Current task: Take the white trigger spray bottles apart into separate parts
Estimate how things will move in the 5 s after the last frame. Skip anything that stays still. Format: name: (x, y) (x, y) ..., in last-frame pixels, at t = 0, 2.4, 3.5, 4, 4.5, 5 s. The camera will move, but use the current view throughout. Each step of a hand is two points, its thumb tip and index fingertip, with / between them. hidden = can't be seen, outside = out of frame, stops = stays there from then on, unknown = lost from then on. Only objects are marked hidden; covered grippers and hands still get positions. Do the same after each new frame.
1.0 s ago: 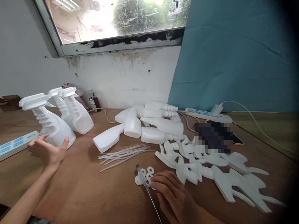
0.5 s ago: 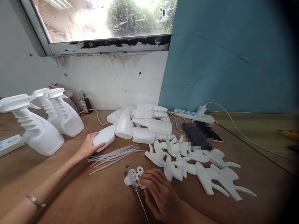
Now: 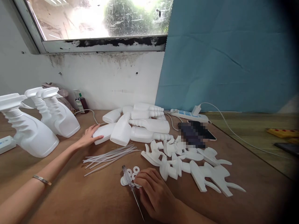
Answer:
white plastic bottle body: (105, 133) (111, 115) stops
white plastic bottle body: (121, 130) (121, 130) (113, 128) (110, 129) stops
white plastic bottle body: (145, 135) (145, 135) (145, 135) (145, 135) (147, 136) (150, 131)
left hand: (103, 135)/(100, 126) (107, 110)/(104, 109) (109, 136)/(110, 123) (110, 124)/(108, 109) (135, 143)/(142, 133) (138, 132)/(141, 127)
right hand: (143, 189)/(134, 186) (147, 180)/(139, 178) unknown

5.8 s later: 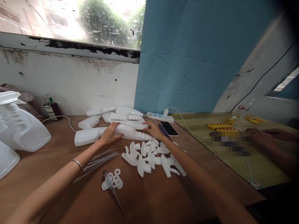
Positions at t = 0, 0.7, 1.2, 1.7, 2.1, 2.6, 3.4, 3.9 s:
white plastic bottle body: (128, 133) (130, 134) (131, 135) (131, 138) (132, 137) (132, 137) (129, 137) (129, 137)
white spray bottle body: (6, 158) (6, 158) (6, 158) (6, 158) (6, 158) (6, 158) outside outside
left hand: (123, 134)/(121, 124) (126, 135)/(122, 127) (127, 140)/(123, 129) (126, 143)/(124, 136) (126, 142)/(126, 136) (124, 140)/(127, 133) (4, 151)/outside (14, 155)/outside
right hand: (143, 129)/(143, 124) (149, 128)/(147, 124) (148, 131)/(146, 127) (147, 135)/(145, 130) (143, 138)/(142, 135) (144, 135)/(141, 130) (122, 187)/(111, 185) (121, 184)/(113, 178)

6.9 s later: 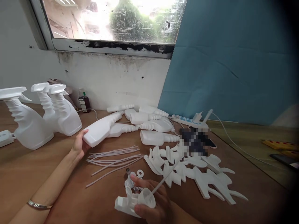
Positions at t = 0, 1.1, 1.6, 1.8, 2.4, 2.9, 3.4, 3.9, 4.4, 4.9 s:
white spray bottle body: (99, 130) hidden (111, 124) stops
white trigger spray head: (134, 202) (132, 197) (126, 204) (126, 204) (135, 185) (137, 188) (138, 188) (137, 190) (139, 186) (149, 177)
thin white dip tube: (175, 165) (172, 161) (156, 164) (144, 160) (143, 150) (140, 139) (142, 140) (141, 138) (137, 134) (111, 137)
right hand: (137, 207)/(132, 202) (138, 200)/(130, 204) (127, 221)/(125, 219) (126, 222)/(126, 221) (134, 186)/(134, 187) (135, 185)/(133, 187) (135, 185)/(134, 191) (136, 189)/(132, 187) (137, 187)/(143, 170) (146, 180)/(148, 167)

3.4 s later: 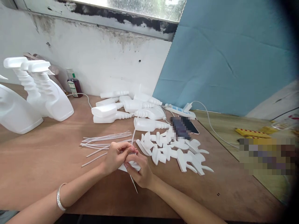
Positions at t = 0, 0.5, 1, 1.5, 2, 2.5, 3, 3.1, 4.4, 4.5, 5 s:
white trigger spray head: (129, 166) (128, 168) (130, 164) (140, 157) (140, 159) (141, 162) (140, 162) (140, 162) (139, 159) stops
thin white dip tube: (135, 126) (134, 124) (131, 120) (104, 123) (106, 124) (112, 123) (108, 126) (106, 127) (101, 126) (100, 124) (99, 124)
left hand: (135, 148)/(136, 153) (135, 153)/(136, 155) (135, 150)/(134, 149) (135, 152)/(133, 149) (135, 153)/(135, 154) (135, 153)/(132, 155) (136, 151)/(130, 162) stops
right hand: (127, 164)/(126, 168) (128, 167)/(125, 165) (128, 165)/(135, 152) (137, 159)/(140, 149) (132, 160)/(138, 151) (133, 162)/(138, 156) (132, 164)/(138, 158) (132, 165)/(138, 158) (132, 159)/(132, 154) (133, 158)/(133, 154) (138, 154)/(135, 152)

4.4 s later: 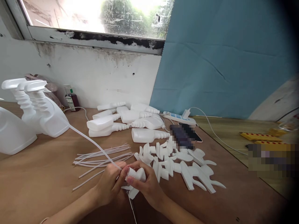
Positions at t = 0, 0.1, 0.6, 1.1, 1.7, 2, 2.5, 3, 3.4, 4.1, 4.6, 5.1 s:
white trigger spray head: (135, 179) (136, 178) (135, 178) (141, 181) (136, 180) (132, 184) (121, 154) (117, 155) (113, 149) (117, 156) stops
thin white dip tube: (93, 141) (93, 139) (92, 139) (74, 120) (103, 154) (107, 153) hidden hidden hidden hidden hidden hidden
clear-handled screwdriver: (130, 200) (130, 200) (130, 200) (130, 200) (130, 200) (130, 200) (130, 200) (128, 189) (126, 185) (136, 188) (137, 182) (136, 181)
left hand: (129, 168)/(126, 181) (128, 167)/(127, 181) (126, 164)/(125, 183) (105, 142)/(113, 151) (84, 166)/(75, 171) (96, 173)/(93, 161) (120, 159)/(120, 163) (114, 155)/(116, 153) (111, 151)/(114, 148) (113, 155)/(116, 153) (116, 158)/(117, 155) (117, 158)/(117, 156)
right hand: (127, 179)/(128, 172) (128, 178)/(129, 172) (134, 172)/(131, 169) (140, 169)/(132, 170) (140, 177)/(130, 167) (138, 182)/(131, 167) (135, 170)/(136, 151) (124, 189)/(129, 183) (128, 186)/(128, 184) (143, 195)/(137, 199) (141, 189)/(133, 190) (138, 188)/(131, 189)

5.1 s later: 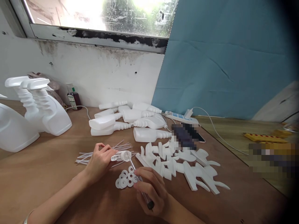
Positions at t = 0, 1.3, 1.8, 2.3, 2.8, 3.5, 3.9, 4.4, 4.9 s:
white trigger spray head: (121, 156) (124, 161) (125, 167) (125, 168) (125, 170) (124, 167) (122, 158) (121, 151) (149, 155)
clear-handled screwdriver: (141, 181) (151, 162) (152, 160) (150, 162) (147, 163) (148, 163) (148, 165) (148, 189) (139, 208)
left hand: (119, 157)/(119, 155) (118, 162)/(119, 166) (120, 165)/(118, 167) (119, 163)/(117, 166) (115, 162)/(122, 164) (118, 164)/(122, 162) (117, 159)/(119, 155) (120, 155)/(117, 155) (147, 161)/(145, 158)
right hand: (142, 188)/(135, 188) (150, 160)/(151, 162) (152, 158)/(153, 160) (149, 158)/(150, 161) (146, 157)/(147, 160) (147, 158)/(149, 161) (145, 159)/(148, 162) (136, 172)/(138, 173) (124, 214)/(126, 208)

